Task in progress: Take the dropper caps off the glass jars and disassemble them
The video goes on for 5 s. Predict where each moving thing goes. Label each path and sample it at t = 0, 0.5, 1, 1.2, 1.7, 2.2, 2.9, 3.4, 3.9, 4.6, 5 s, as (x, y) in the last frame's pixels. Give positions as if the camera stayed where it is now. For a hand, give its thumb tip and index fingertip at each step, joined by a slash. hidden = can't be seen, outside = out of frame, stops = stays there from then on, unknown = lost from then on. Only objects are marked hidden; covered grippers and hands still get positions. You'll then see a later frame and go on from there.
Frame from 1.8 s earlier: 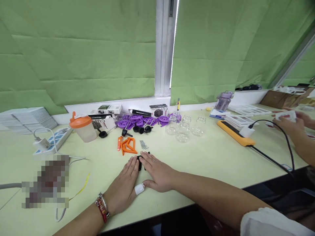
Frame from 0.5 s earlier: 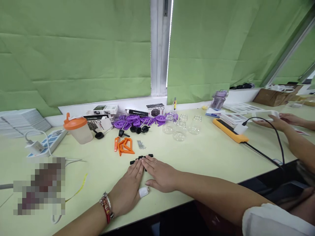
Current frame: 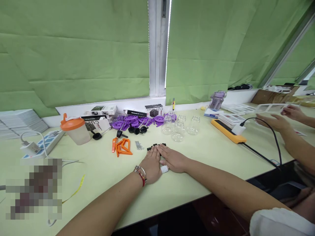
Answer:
bunch of small black plastic tubes: (157, 146) (155, 135) (154, 135) (153, 135) (153, 135) (151, 139) stops
black dropper cap with metal rod: (97, 136) (97, 136) (97, 136) (97, 136) (97, 136) (97, 136) (96, 134) (98, 137) (100, 139) (108, 137) (121, 142)
orange plastic lever: hidden hidden hidden hidden hidden hidden hidden hidden hidden (128, 133) (148, 128)
left hand: (168, 167)/(160, 150) (163, 151)/(158, 139) (161, 151)/(157, 138) (162, 151)/(157, 138) (161, 151)/(157, 138) (150, 143)/(146, 130) (104, 140)/(99, 132) (103, 138)/(98, 135) (111, 137)/(104, 138) (106, 136)/(108, 133) (119, 140)/(122, 140)
right hand: (159, 163)/(156, 148) (156, 148)/(154, 137) stops

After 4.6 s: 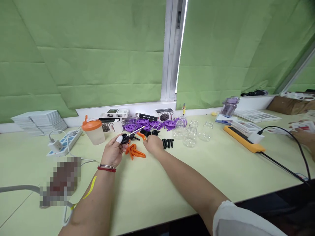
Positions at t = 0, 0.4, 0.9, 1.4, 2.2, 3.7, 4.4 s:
black dropper cap with metal rod: (125, 138) (137, 144) (143, 146) (148, 149) (149, 151) (132, 143) (132, 144)
orange plastic lever: (141, 136) (162, 131) (160, 136) (154, 145) (152, 147) (138, 138) (137, 138)
left hand: (124, 137)/(124, 134) (135, 142)/(137, 142) (141, 143)/(142, 142) (145, 144)/(148, 143) (146, 146)/(149, 147) (137, 140)/(134, 136) (137, 140)/(134, 137)
right hand: (145, 141)/(148, 143) (164, 138)/(169, 139) (165, 144)/(168, 143) (161, 150)/(161, 146) (159, 152)/(157, 145) (150, 154)/(151, 156) (151, 155)/(151, 157)

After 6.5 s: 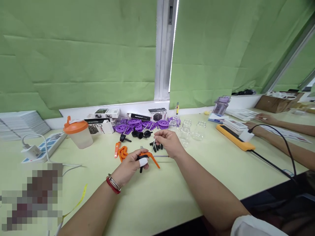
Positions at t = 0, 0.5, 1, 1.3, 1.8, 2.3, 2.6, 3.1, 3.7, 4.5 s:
black dropper cap with metal rod: (143, 160) (148, 164) (150, 166) (149, 166) (147, 163) (147, 167) (147, 167) (147, 166) stops
orange plastic lever: (151, 156) (157, 160) (158, 162) (156, 161) (156, 161) (156, 163) (156, 163) (152, 160) (153, 161) (155, 164)
thin metal pin: (154, 143) (149, 151) (148, 153) (148, 153) (148, 151) (147, 154) (148, 154) (146, 154) (146, 154) (144, 157)
left hand: (149, 158)/(149, 152) (155, 161)/(155, 155) (153, 165)/(154, 161) (152, 163)/(153, 162) (147, 156)/(150, 159) (147, 160)/(151, 162) (146, 160)/(151, 160) (152, 171)/(153, 165) (151, 171)/(154, 165) (150, 166)/(151, 162)
right hand: (155, 137)/(155, 135) (149, 145)/(149, 143) (148, 148)/(148, 145) (148, 148)/(148, 145) (148, 146)/(148, 146) (147, 149)/(148, 147) (148, 148)/(150, 147) (146, 147)/(149, 147) (148, 150)/(148, 150) (145, 157)/(144, 158)

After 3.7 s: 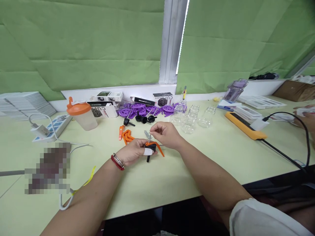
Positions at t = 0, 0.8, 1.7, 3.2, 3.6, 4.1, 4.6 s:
black dropper cap with metal rod: (151, 148) (150, 147) (150, 146) (139, 141) (137, 139) (133, 135) (134, 137)
orange plastic lever: (157, 144) (158, 147) hidden (142, 132) (140, 129) (134, 125) (136, 126)
thin metal pin: (150, 138) (147, 140) (149, 153) hidden hidden hidden hidden
small black plastic tube: hidden hidden (170, 129) (171, 126) (166, 120) (146, 138) (146, 140)
left hand: (155, 153)/(157, 148) (154, 149)/(155, 145) (151, 141)/(152, 146) (144, 133)/(141, 137) (140, 130)/(139, 134) (134, 127)/(133, 130) (136, 128)/(136, 131)
right hand: (152, 133)/(152, 133) (148, 140)/(147, 141) (153, 147)/(144, 145) (173, 131)/(172, 126) (167, 125)/(166, 122) (151, 140)/(147, 139) (149, 139)/(148, 140)

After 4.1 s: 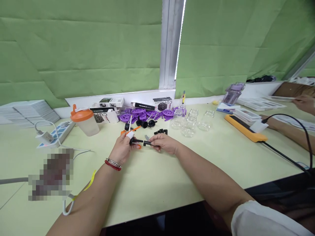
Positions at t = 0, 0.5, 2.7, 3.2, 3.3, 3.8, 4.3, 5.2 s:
black dropper cap with metal rod: (133, 140) (135, 142) (135, 137) (135, 132) (135, 132) (139, 129) (140, 131) (140, 133)
small black plastic tube: (147, 143) (146, 144) (144, 143) (147, 151) (146, 152) (148, 149) stops
left hand: (134, 132)/(134, 135) (137, 133)/(137, 136) (134, 133)/(131, 130) (145, 139)/(133, 126) (150, 146)/(134, 128) (155, 160)/(138, 121) (152, 156)/(141, 123) (153, 157)/(143, 126)
right hand: (151, 145)/(147, 144) (149, 144)/(148, 145) (144, 140)/(145, 147) (143, 143)/(143, 151) (142, 146)/(144, 153) (146, 141)/(144, 149) stops

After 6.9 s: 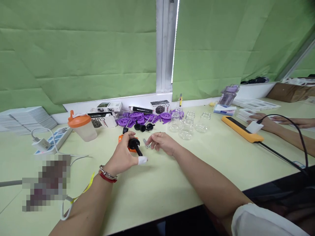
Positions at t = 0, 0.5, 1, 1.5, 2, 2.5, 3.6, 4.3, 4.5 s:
black dropper cap with metal rod: (133, 144) (139, 159) (139, 160) stops
small metal screw: hidden hidden hidden (150, 150) (145, 146) (142, 151) hidden hidden hidden
left hand: (145, 158)/(137, 135) (140, 151)/(142, 150) (140, 150)/(142, 152) (140, 147)/(143, 151) (141, 149)/(144, 151) stops
right hand: (149, 136)/(149, 143) (150, 148)/(149, 148) (150, 148)/(150, 149) (151, 149)/(152, 150) (145, 147)/(145, 147) (142, 155)/(140, 154) (139, 160)/(141, 155) stops

